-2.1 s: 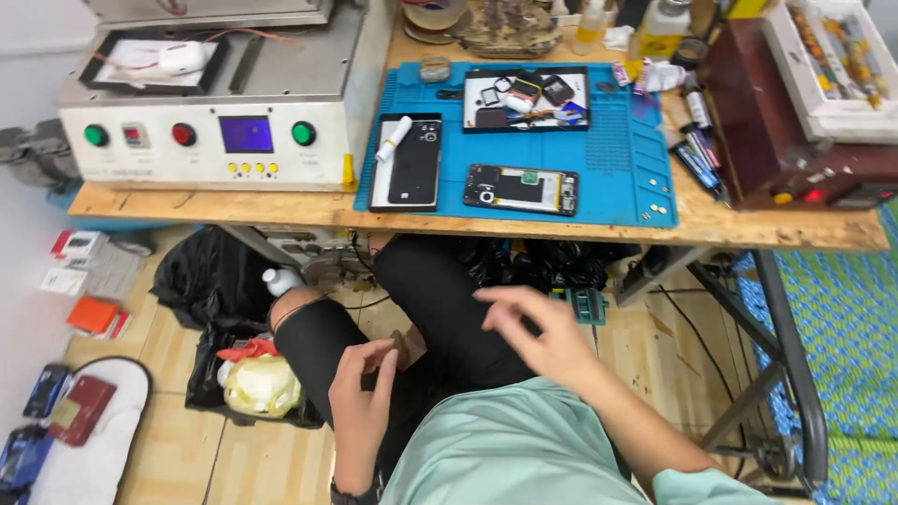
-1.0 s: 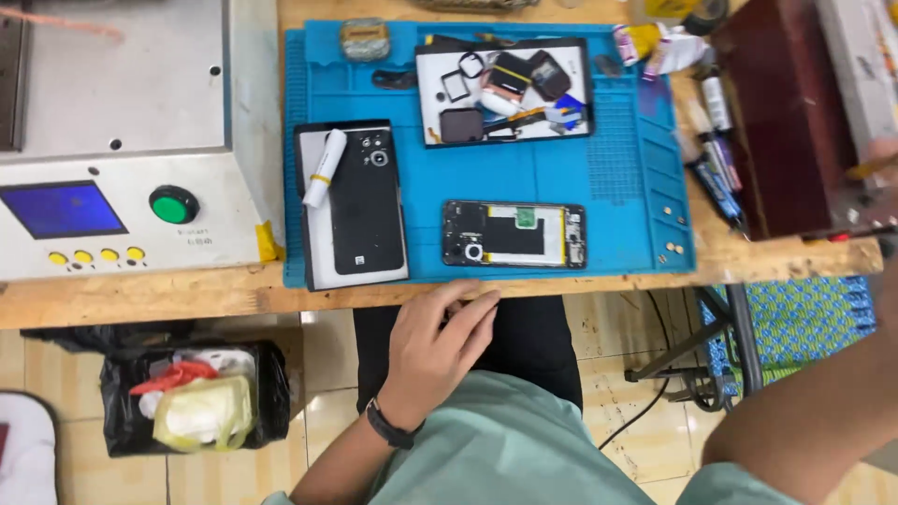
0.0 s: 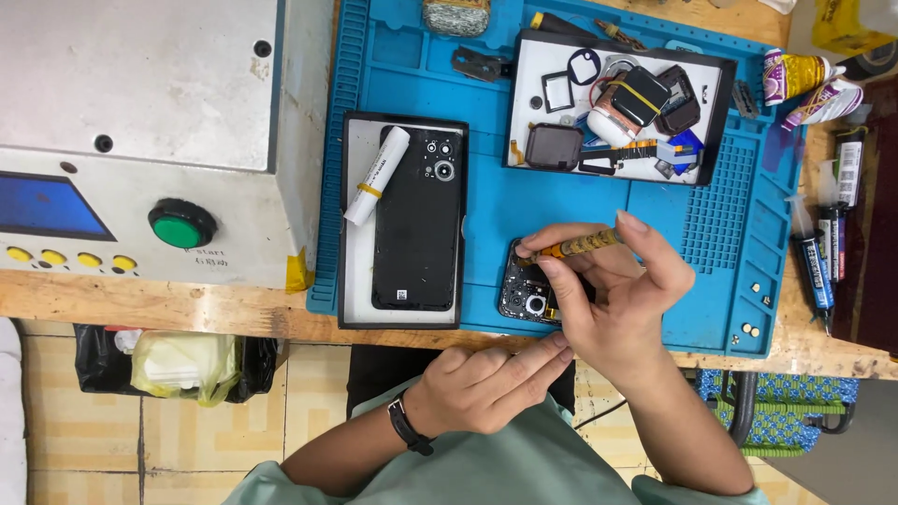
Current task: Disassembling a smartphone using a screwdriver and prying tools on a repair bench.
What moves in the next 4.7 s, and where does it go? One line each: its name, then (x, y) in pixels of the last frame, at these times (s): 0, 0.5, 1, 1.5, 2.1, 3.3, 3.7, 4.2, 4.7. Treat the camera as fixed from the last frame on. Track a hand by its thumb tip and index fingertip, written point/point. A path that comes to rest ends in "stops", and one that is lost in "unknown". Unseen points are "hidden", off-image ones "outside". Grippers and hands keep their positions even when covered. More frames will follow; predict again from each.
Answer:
yellow-orange precision screwdriver: (579, 244) (563, 268) (567, 295) (557, 305) (548, 289) (592, 228) (559, 261) (573, 271) (577, 276)
left hand: (558, 371)/(571, 348) (498, 386)/(505, 367) (469, 385)/(497, 295) (527, 355)/(518, 254) (518, 359)/(501, 260) (518, 265)/(504, 275) (516, 270)/(507, 280) (430, 258)/(425, 254) (524, 295)/(570, 208)
right hand: (547, 261)/(620, 225) (554, 292)/(570, 261) (597, 331)/(588, 278) (583, 334)/(574, 278) (552, 298)/(564, 263) (565, 245)/(638, 187) (534, 263)/(576, 243) (565, 288)/(589, 257) (593, 296)/(582, 245)

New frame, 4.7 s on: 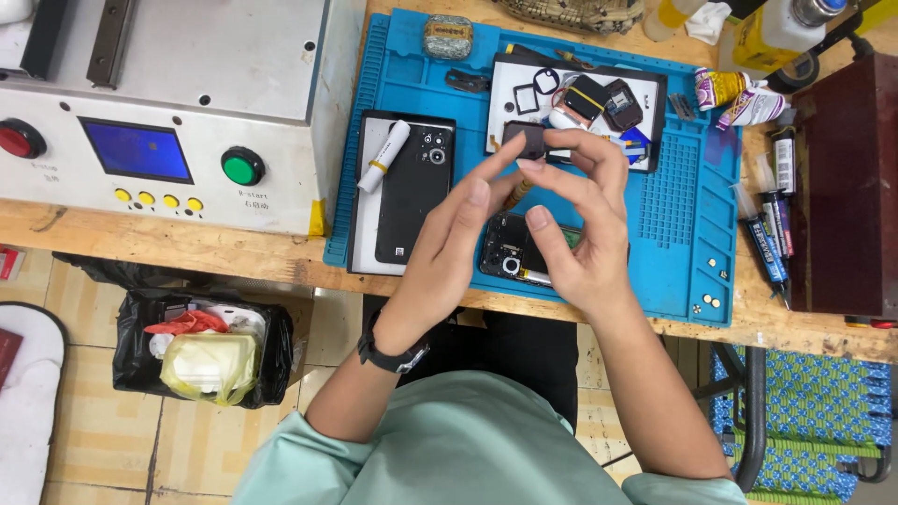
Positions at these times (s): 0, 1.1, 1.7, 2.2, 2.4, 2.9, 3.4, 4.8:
yellow-orange precision screwdriver: (521, 188) (524, 189) (562, 172) (581, 166) (585, 166) (584, 166) (582, 163) (533, 183)
left hand: (476, 187)/(513, 138) (467, 233)/(468, 162) (496, 213)/(498, 207) (499, 206)/(491, 206) (495, 201)/(491, 205) (486, 198)/(488, 210) (476, 201)/(486, 211) (485, 213)/(483, 195)
right hand: (534, 205)/(521, 162) (516, 204)/(527, 154) (543, 188)/(612, 126) (556, 184)/(634, 122) (557, 184)/(634, 123) (556, 187)/(623, 127) (553, 187)/(613, 128) (524, 204)/(549, 157)

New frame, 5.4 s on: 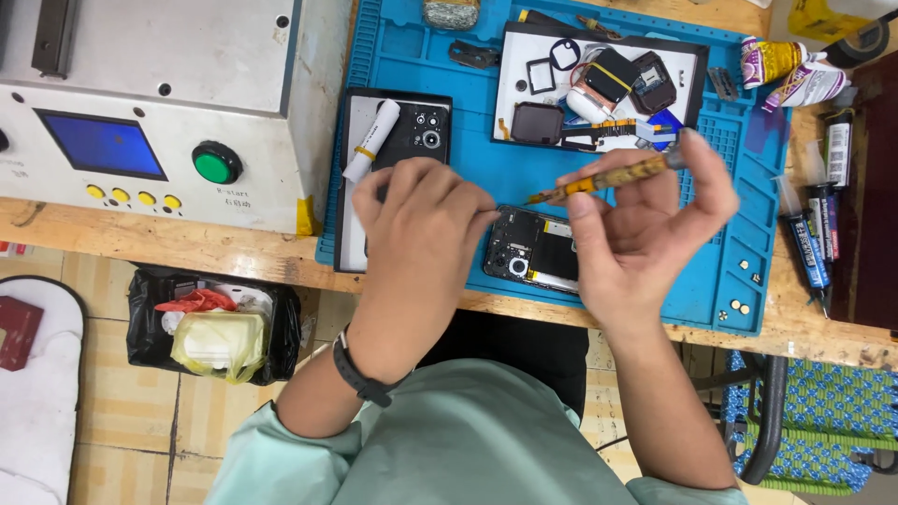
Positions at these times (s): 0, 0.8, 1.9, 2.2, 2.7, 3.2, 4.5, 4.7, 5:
yellow-orange precision screwdriver: (617, 177) hidden (786, 224) (683, 197) (536, 209) (511, 236) (520, 241) (511, 236) (533, 219)
left hand: (490, 214)/(482, 214) (400, 315)/(425, 443) (537, 362)/(493, 358) (542, 348)/(499, 350) (535, 345)/(493, 347) (538, 347)/(494, 350) (481, 314)/(453, 217) (484, 290)/(452, 193) (473, 255)/(473, 218)
right hand: (577, 194)/(681, 142) (419, 469)/(409, 342) (826, 200)/(728, 188) (631, 182)/(665, 150) (502, 223)/(554, 182) (485, 253)/(522, 205) (539, 263)/(518, 206) (500, 257)/(515, 205) (513, 233)/(542, 176)

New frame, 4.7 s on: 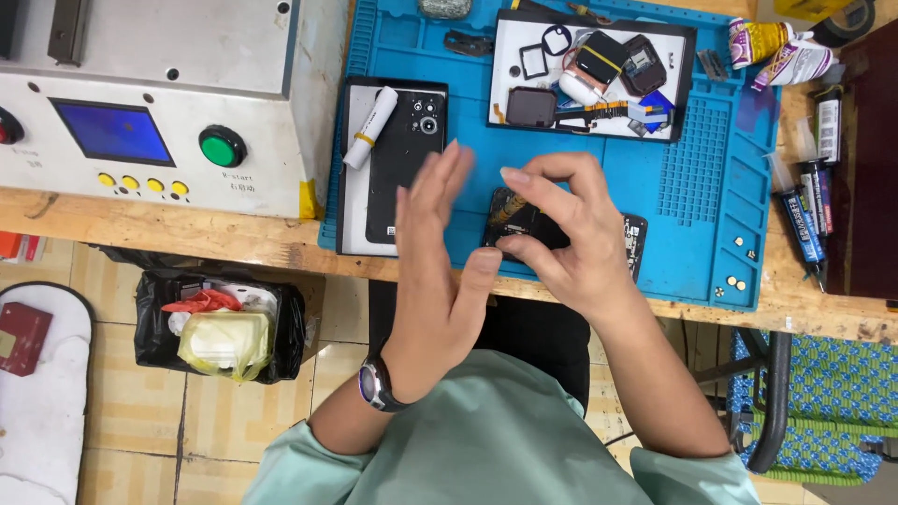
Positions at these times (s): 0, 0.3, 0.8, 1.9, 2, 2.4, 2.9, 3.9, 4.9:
yellow-orange precision screwdriver: (509, 208) (531, 192) (575, 181) (537, 213) (533, 218) (531, 218) (548, 205) (532, 214) (560, 199)
left hand: (485, 251)/(453, 164) (474, 229)/(473, 191) (489, 223)/(479, 228) (483, 200)/(483, 220) (486, 200)/(485, 220) (406, 168)/(404, 172) (532, 251)/(546, 144) (524, 285)/(501, 164) (431, 202)/(428, 183)
right hand: (500, 229)/(513, 176) (512, 209)/(538, 149) (548, 203)/(604, 139) (534, 225)/(534, 195) (535, 226)/(532, 203) (535, 228)/(543, 196) (577, 232)/(547, 184) (532, 229)/(542, 183) (536, 221)/(580, 161)

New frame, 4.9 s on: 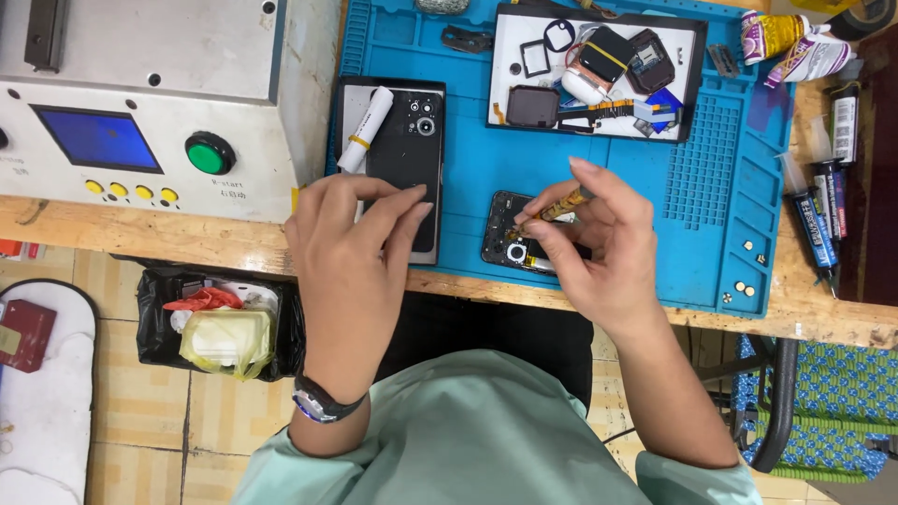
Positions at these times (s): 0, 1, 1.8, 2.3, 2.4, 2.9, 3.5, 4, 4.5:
yellow-orange precision screwdriver: (560, 208) hidden (519, 240) (560, 217) (566, 218) (528, 222) (501, 236) (498, 243) (496, 250)
left hand: (426, 210)/(422, 190) (453, 316)/(479, 219) (478, 294)/(479, 193) (490, 251)/(489, 222) (503, 256)/(496, 234) (409, 205)/(410, 193) (460, 246)/(473, 182) (457, 304)/(453, 205) (391, 304)/(415, 259)
right hand: (535, 229)/(580, 169) (552, 269)/(526, 220) (527, 266)/(527, 221) (538, 233)/(591, 178) (540, 232)/(606, 178) (510, 243)/(529, 185) (496, 257)/(493, 216) (516, 264)/(494, 238) (506, 264)/(499, 229)

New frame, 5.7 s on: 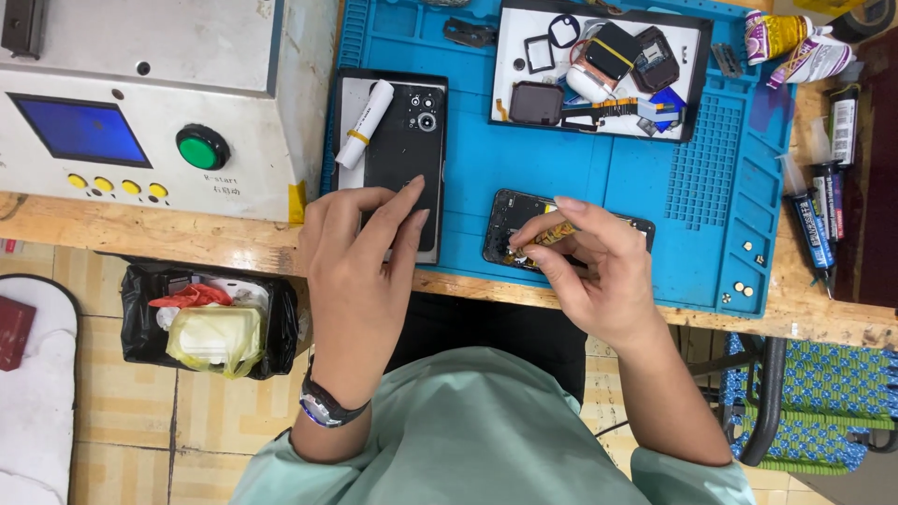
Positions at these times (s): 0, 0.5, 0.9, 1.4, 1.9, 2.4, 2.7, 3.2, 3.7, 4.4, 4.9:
yellow-orange precision screwdriver: (553, 234) hidden hidden hidden hidden (530, 259) (538, 254) (601, 238) (578, 237) (541, 266) (549, 261)
left hand: (419, 215)/(422, 180) (480, 245)/(495, 173) (530, 265)/(542, 247) (544, 255)/(539, 248) (497, 282)/(524, 229) (456, 304)/(464, 232) (470, 295)/(469, 272) (510, 277)/(511, 264) (403, 213)/(406, 188) (489, 254)/(509, 205) (515, 311)/(529, 211)
right hand: (533, 255)/(557, 205) (524, 274)/(516, 250) (566, 303)/(528, 253) (567, 295)/(522, 248) (559, 292)/(532, 247) (548, 287)/(540, 246) (516, 263)/(552, 234) (577, 254)/(646, 202) (559, 253)/(594, 202) (546, 319)/(556, 269) (591, 301)/(577, 259)

